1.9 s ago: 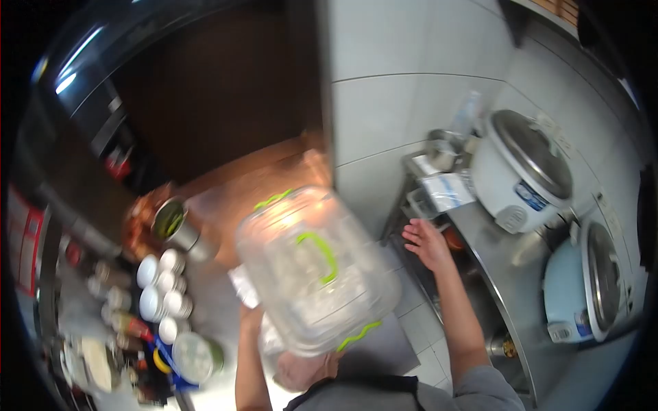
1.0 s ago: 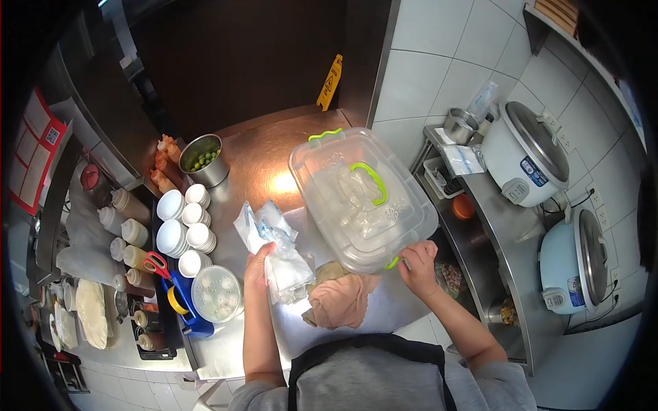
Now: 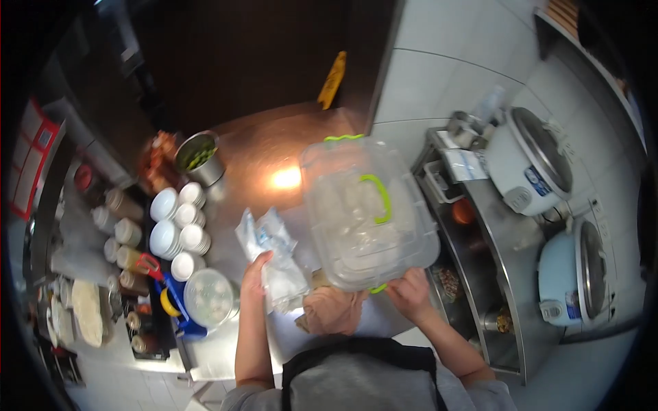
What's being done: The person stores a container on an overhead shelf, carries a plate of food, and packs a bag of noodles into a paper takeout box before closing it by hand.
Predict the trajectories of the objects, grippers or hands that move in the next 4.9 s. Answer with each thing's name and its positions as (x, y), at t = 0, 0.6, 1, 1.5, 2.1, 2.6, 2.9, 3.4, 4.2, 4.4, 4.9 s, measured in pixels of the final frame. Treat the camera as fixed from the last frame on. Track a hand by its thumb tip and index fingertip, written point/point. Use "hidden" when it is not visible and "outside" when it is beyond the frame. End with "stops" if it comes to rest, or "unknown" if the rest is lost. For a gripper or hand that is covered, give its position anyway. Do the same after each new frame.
clear container lid with green handle: (370, 210) (370, 210) (370, 210) (370, 210) (370, 210) (370, 210) (370, 210) (370, 210) (380, 226) (379, 226) (387, 233)
bundle of white and blue plastic bags: (273, 259) (277, 265) (272, 264) (274, 257) (274, 262) (278, 259) (283, 255) (279, 260) (272, 263) (274, 260) (254, 272)
left hand: (269, 253)/(272, 250) (273, 259)/(278, 254) (267, 265)/(270, 258) (270, 259)/(272, 253) (265, 267)/(271, 266) (273, 261)/(281, 262) (276, 258)/(284, 258) (274, 263)/(283, 264) (263, 261)/(270, 260) (265, 256)/(274, 255) (243, 265)/(254, 255)
right hand: (389, 288)/(392, 285) (405, 256)/(417, 252) (348, 138)/(352, 133) (347, 135)/(356, 144) (363, 140)/(362, 145) (362, 150)/(358, 152) (361, 152)/(360, 153) (373, 153)/(371, 157) (427, 180)/(424, 182) (419, 235)/(422, 224) (428, 233)/(437, 217)

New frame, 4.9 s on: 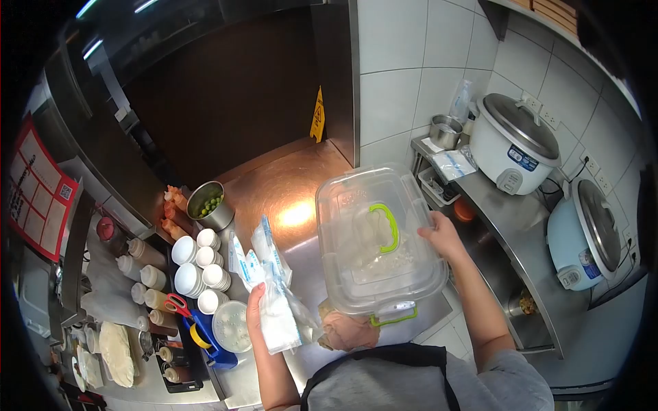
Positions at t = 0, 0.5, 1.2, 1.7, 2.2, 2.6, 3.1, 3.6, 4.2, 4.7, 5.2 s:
clear plastic storage container with green latches: (378, 252) (378, 252) (381, 246) (377, 248) (418, 244) (586, 179) hidden hidden hidden hidden hidden
clear container lid with green handle: (379, 236) (520, 170) (393, 244) (391, 240) (462, 243) hidden hidden hidden hidden hidden hidden
bundle of white and blue plastic bags: (271, 290) (339, 234) (382, 267) (459, 247) (547, 215) (603, 187) hidden hidden hidden hidden hidden
left hand: (261, 284)/(269, 276) (335, 229)/(343, 224) (338, 229)/(322, 224) (348, 270)/(336, 248) (395, 273)/(388, 232) (588, 165)/(574, 128) unknown
right hand: (421, 231)/(427, 215) (548, 201)/(544, 185) (427, 232)/(437, 212) (433, 254)/(414, 257) (460, 263)/(441, 259) (583, 256)/(594, 236) unknown

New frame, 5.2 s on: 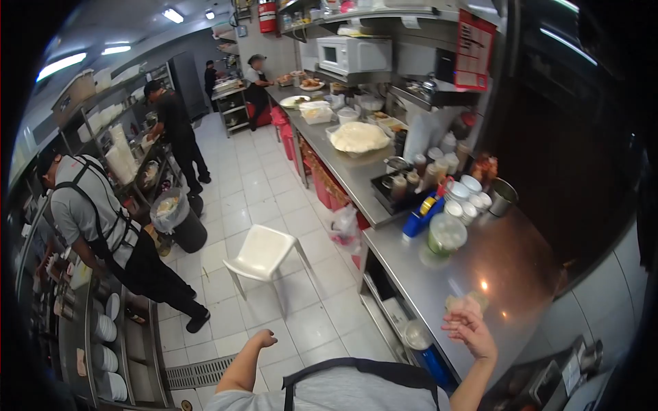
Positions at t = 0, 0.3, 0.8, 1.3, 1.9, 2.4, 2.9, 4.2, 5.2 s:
white plate of rice, meat and broccoli: (295, 101) (295, 101) (295, 101) (295, 101) (295, 101) (293, 100) (292, 100) (283, 160) (279, 144)
left hand: (279, 342)/(275, 336) (280, 317)/(276, 313) (259, 323)/(255, 323) (261, 219)/(259, 219) (275, 128)/(273, 137) unknown
right hand: (456, 332)/(452, 315) (415, 264)/(412, 253) (330, 194)/(324, 193) (319, 178)/(319, 181) (333, 164)/(334, 165) unknown

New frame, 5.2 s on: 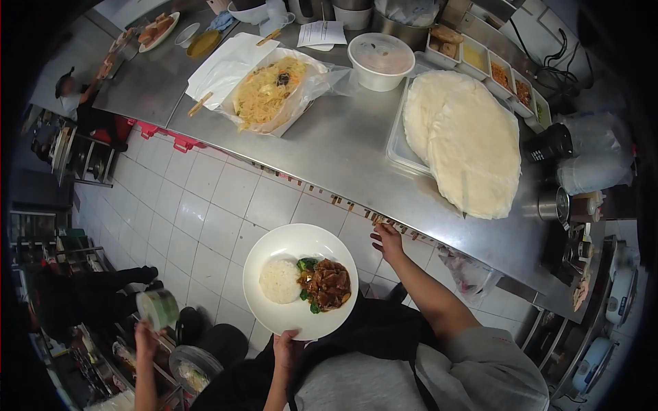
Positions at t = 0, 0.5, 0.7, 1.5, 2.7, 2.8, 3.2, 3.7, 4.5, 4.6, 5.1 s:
white plate of rice, meat and broccoli: (300, 283) (319, 285) (336, 301) (502, 341) (612, 261) (609, 248) (600, 219) (601, 205) stops
wooden clothespin: hidden (378, 240) (393, 259) (549, 311) (618, 280) (615, 266) (605, 241) (605, 229) stops
left hand: (295, 331)/(288, 316) (305, 330)/(303, 314) (318, 341)/(316, 325) (465, 377)/(467, 353) (589, 305)/(588, 292) (588, 306)/(586, 293) (585, 315)/(581, 303) (582, 314)/(580, 300) (535, 353)/(533, 333) (533, 354)/(530, 334) (478, 346)/(464, 323)
right hand: (376, 225)/(377, 225) (389, 256)/(393, 252) (403, 263)/(408, 258) (554, 322)/(538, 313) (615, 281)/(611, 272) (612, 268)/(607, 261) (603, 238)/(598, 231) (593, 270)/(594, 264) (614, 280)/(618, 279) (617, 280)/(620, 278) (603, 252)/(607, 251)

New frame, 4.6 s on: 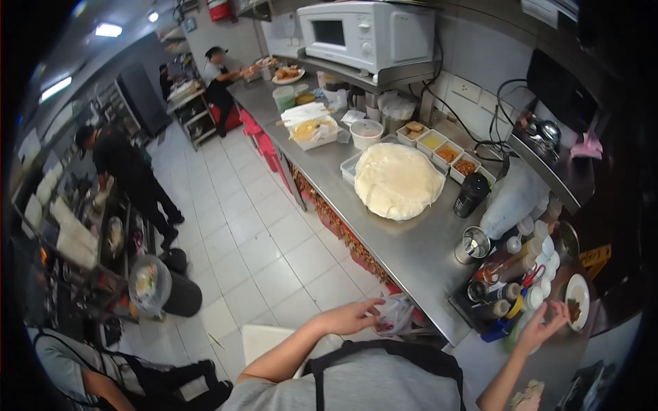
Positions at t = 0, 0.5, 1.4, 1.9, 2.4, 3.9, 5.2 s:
wooden clothespin: (282, 122) (282, 122) (282, 122) (284, 121) (264, 132) (289, 225) hidden
wooden clothespin: (326, 108) (326, 108) (326, 108) (332, 113) (282, 121) (385, 283) (385, 289)
left hand: (379, 320)/(384, 303) (316, 237)/(321, 232) (269, 122)/(275, 132) (278, 122)/(281, 127) (260, 134)/(263, 140) (278, 223)/(280, 222) (335, 189)/(344, 184)
right hand: (547, 305)/(553, 304) (471, 223)/(475, 220) (335, 104)/(338, 108) (337, 107)/(336, 110) (289, 114)/(289, 117) (378, 288)/(379, 289) (381, 288)/(377, 289)

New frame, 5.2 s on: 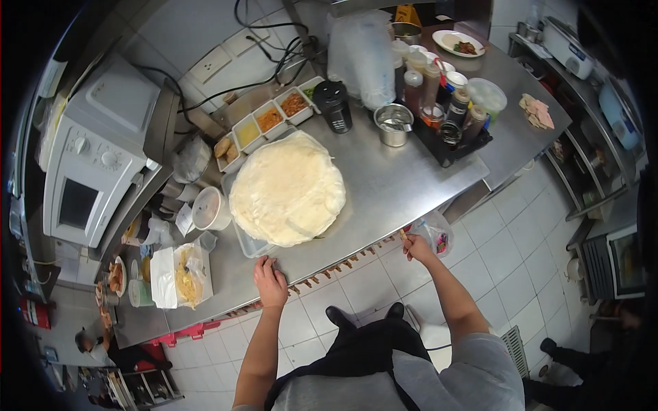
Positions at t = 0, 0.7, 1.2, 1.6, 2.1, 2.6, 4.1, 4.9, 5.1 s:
white paper takeout box with noodles: (181, 275) (181, 275) (181, 275) (177, 281) (160, 292) (172, 280) (160, 275) (166, 270) (166, 270)
clear plastic bag of noodles: (189, 275) (189, 275) (189, 275) (191, 277) (182, 281) (202, 273) (184, 283) (172, 286) (169, 289)
left hand: (277, 273)/(273, 260) (277, 277)/(269, 264) (250, 297)/(244, 291) (192, 308)/(195, 305) (163, 295)/(163, 291) (175, 310)/(180, 305) (181, 317)/(177, 308) (185, 321)/(180, 319) (173, 326)/(167, 325)
right hand: (402, 241)/(401, 245) (405, 239)/(406, 239) (370, 308)/(371, 302) (277, 321)/(280, 312) (231, 301)/(235, 295) (200, 240)/(207, 238) (196, 290)/(192, 276) (180, 308)/(187, 311) (182, 307)/(189, 310)

